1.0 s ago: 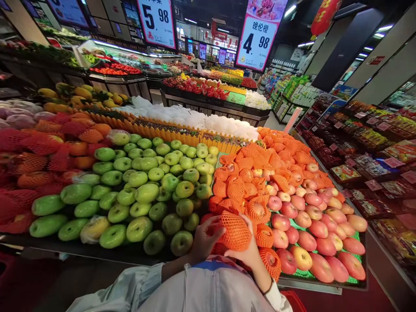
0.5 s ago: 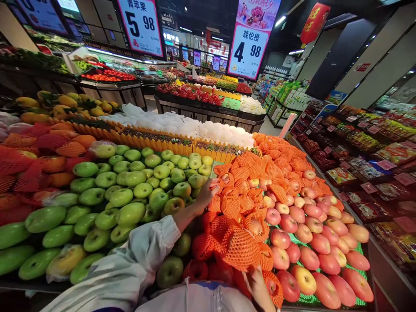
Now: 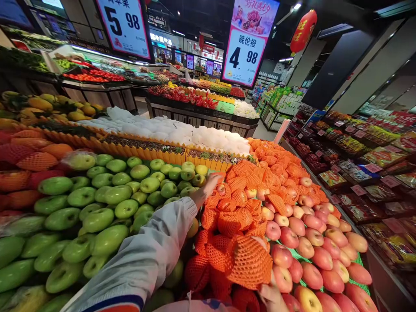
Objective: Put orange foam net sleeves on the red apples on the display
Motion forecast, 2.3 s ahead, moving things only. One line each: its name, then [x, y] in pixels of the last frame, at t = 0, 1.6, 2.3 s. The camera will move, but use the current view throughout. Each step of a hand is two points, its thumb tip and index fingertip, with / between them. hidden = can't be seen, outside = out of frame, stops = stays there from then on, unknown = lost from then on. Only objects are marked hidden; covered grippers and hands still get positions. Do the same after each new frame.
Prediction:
red apple in orange foam net: [219, 186] [211, 198] [211, 198]
left hand: [224, 169]/[221, 173] [118, 233]/[101, 220] [124, 231]/[110, 219]

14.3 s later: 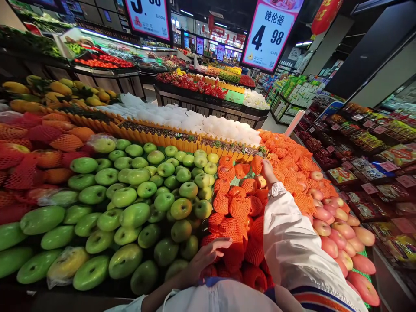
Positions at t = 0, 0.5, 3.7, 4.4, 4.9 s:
red apple: hidden hidden hidden [202, 257] [194, 245]
orange foam net sleeve: hidden hidden [238, 249] [230, 240] [221, 261]

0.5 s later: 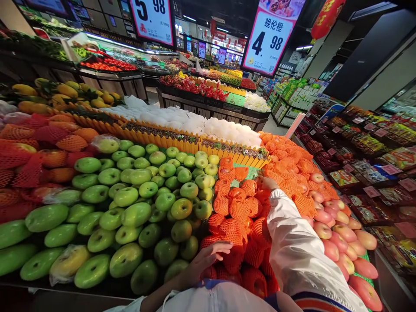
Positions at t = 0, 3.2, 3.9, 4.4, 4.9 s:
red apple: hidden hidden [202, 257] [195, 244] hidden
orange foam net sleeve: hidden [238, 250] [229, 241] [221, 262] [229, 280]
right hand: [260, 189]/[259, 177] [291, 208]/[290, 205] [238, 302]/[233, 285] [242, 288]/[245, 275] [234, 292]/[234, 275]

